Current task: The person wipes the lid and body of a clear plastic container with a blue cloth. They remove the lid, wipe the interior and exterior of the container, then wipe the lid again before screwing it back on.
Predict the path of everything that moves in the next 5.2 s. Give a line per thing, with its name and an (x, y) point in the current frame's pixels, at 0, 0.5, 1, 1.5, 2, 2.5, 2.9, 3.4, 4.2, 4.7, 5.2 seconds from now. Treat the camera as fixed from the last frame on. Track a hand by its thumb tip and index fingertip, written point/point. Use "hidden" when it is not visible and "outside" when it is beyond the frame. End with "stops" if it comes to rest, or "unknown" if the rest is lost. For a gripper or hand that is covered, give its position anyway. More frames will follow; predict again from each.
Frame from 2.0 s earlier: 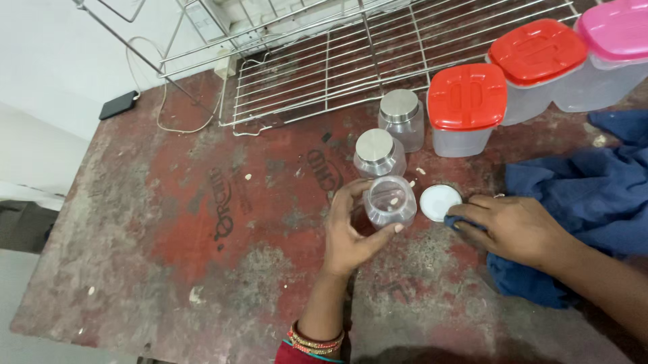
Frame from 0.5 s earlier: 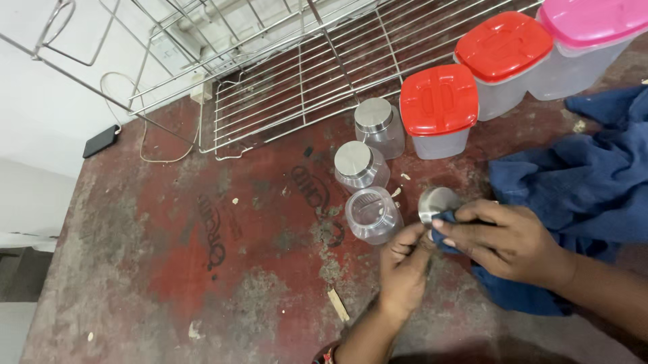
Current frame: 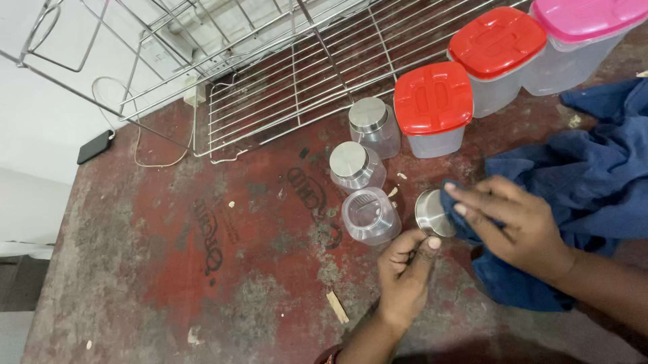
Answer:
round steel jar lid: (435, 212) (446, 216) (452, 225) (459, 234) (427, 233) (432, 244) (433, 258) (432, 263) (427, 262) (428, 257) (381, 229)
blue cloth: (562, 197) (564, 199) (563, 203) (562, 205) (554, 205) (546, 205) (538, 206) (539, 205) (542, 209) (547, 210) (543, 215)
left hand: (435, 241)/(442, 240) (441, 254)/(450, 239) (457, 252)/(454, 229) (445, 257)/(453, 241) (399, 228)/(428, 211) (398, 229)/(429, 218) (404, 232)/(447, 228) (400, 230)/(445, 231) (394, 244)/(440, 233) (412, 245)/(433, 225) (417, 244)/(361, 213)
right hand: (462, 213)/(451, 188) (467, 222)/(457, 206) (462, 233)/(451, 212) (468, 205)/(452, 213) (454, 244)/(454, 233) (446, 236)/(443, 218) (433, 267)/(431, 252) (464, 278)/(440, 261) (455, 297)/(440, 288) (453, 279)/(443, 270) (448, 241)/(441, 227)

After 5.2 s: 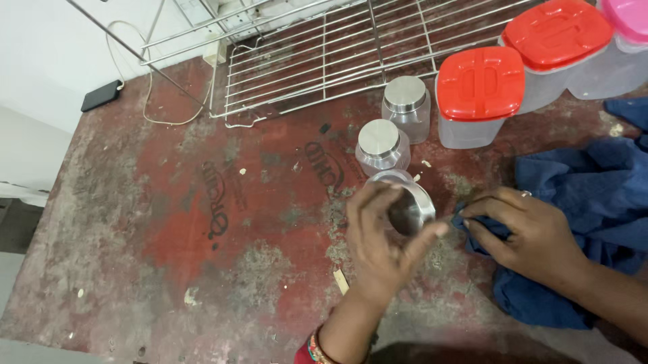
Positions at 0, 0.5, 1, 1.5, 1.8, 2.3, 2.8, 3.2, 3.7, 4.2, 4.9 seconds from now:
clear plastic jar: (390, 196) (391, 205) (393, 200) (408, 205) (408, 205) (408, 206) (407, 206) (407, 206) (408, 207) (407, 206) (413, 217)
round steel jar lid: (410, 208) (388, 186) (386, 186) (411, 198) (418, 196) (432, 195) (431, 197) (428, 197) (424, 196) (418, 199) (394, 176)
blue cloth: (582, 212) (586, 209) (546, 248) (546, 248) (546, 248) (546, 248) (546, 248) (546, 248) (546, 248) (546, 248) (546, 216)
left hand: (450, 226)/(395, 187) (413, 197)/(376, 168) (410, 222)/(359, 164) (412, 232)/(382, 172) (415, 234)/(387, 170) (413, 240)/(374, 155) (412, 240)/(371, 154) (412, 241)/(375, 156) (418, 236)/(381, 157) (421, 238)/(392, 170) (400, 212)/(387, 177)
right hand: (472, 229)/(467, 214) (465, 229)/(458, 211) (437, 226)/(425, 180) (426, 225)/(392, 177) (430, 222)/(412, 170) (439, 210)/(436, 167) (436, 209)/(440, 170) (433, 218)/(431, 171) (438, 225)/(423, 168) (418, 224)/(408, 165) (494, 203)/(482, 176)

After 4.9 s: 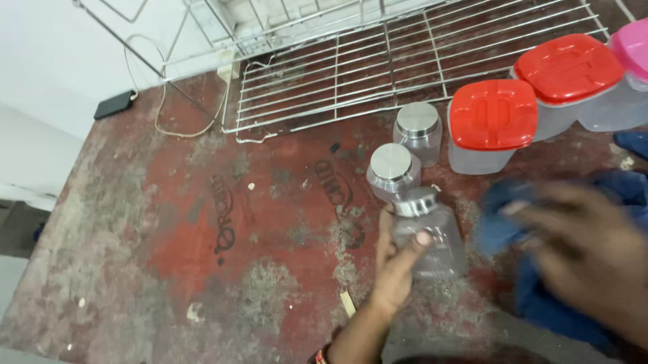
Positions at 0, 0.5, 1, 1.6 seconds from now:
clear plastic jar: (429, 243) (461, 277) (453, 263) (476, 254)
round steel jar lid: (416, 202) (458, 237) (445, 234) (464, 221)
blue cloth: (567, 253) (589, 246) (604, 245) (591, 240)
left hand: (424, 239)/(407, 201) (473, 297)/(439, 215) (488, 277)/(446, 212) (481, 279)/(449, 207)
right hand: (519, 237)/(507, 210) (474, 230)/(460, 207) (474, 251)/(464, 203) (492, 202)/(469, 192)

